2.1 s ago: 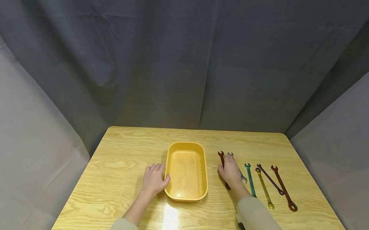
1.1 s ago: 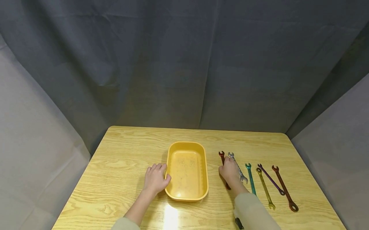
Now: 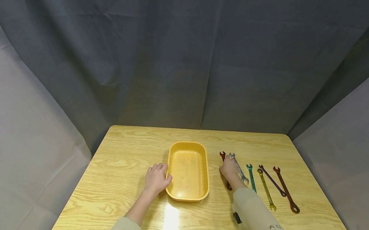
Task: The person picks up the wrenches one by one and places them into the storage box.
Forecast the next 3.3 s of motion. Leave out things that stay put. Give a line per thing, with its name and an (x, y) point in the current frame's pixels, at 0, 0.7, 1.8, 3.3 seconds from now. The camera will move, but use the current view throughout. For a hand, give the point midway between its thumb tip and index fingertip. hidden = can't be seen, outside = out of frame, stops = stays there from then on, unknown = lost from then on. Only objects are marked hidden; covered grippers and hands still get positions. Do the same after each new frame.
dark red ratchet wrench: (226, 171) (226, 171) (224, 166) (211, 162)
right hand: (230, 161) (228, 163) (226, 158) (213, 154)

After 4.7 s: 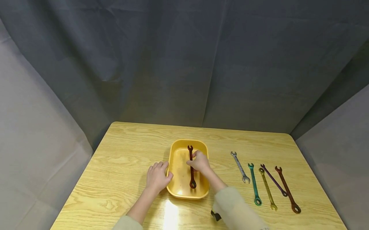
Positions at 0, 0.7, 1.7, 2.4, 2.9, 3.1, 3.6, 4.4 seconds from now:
dark red ratchet wrench: (191, 167) (185, 169) (178, 171) stops
right hand: (196, 158) (190, 161) (184, 163) (182, 164) (183, 164) (182, 164) (183, 164) (185, 158)

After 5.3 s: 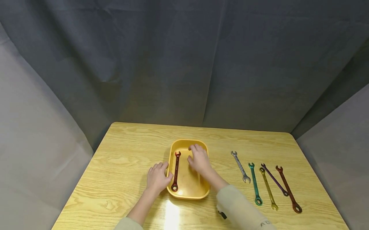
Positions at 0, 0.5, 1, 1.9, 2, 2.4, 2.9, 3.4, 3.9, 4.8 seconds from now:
right hand: (194, 152) (202, 150) (213, 147) (229, 150) (230, 151) (234, 153) (236, 155) (239, 156) (242, 158) (242, 160)

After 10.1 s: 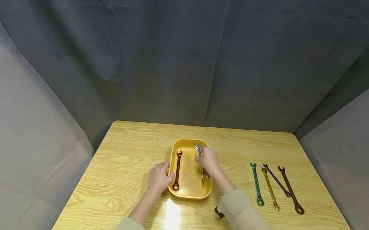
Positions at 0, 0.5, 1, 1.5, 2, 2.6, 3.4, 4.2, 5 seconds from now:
silver open-end wrench: (202, 161) (197, 164) (193, 168) (190, 170) (187, 173) (187, 174) (184, 175) stops
right hand: (203, 155) (199, 158) (196, 162) (193, 164) (191, 166) (190, 167) (187, 168) (188, 167) (191, 163)

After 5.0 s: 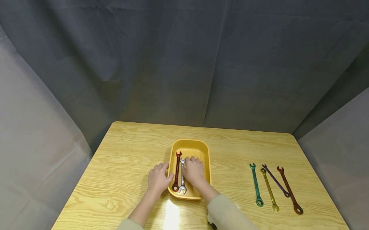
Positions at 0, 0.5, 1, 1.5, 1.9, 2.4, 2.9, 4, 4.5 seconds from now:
right hand: (190, 163) (198, 161) (206, 158) (217, 155) (224, 156) (230, 159) (236, 162) (249, 169) (256, 172)

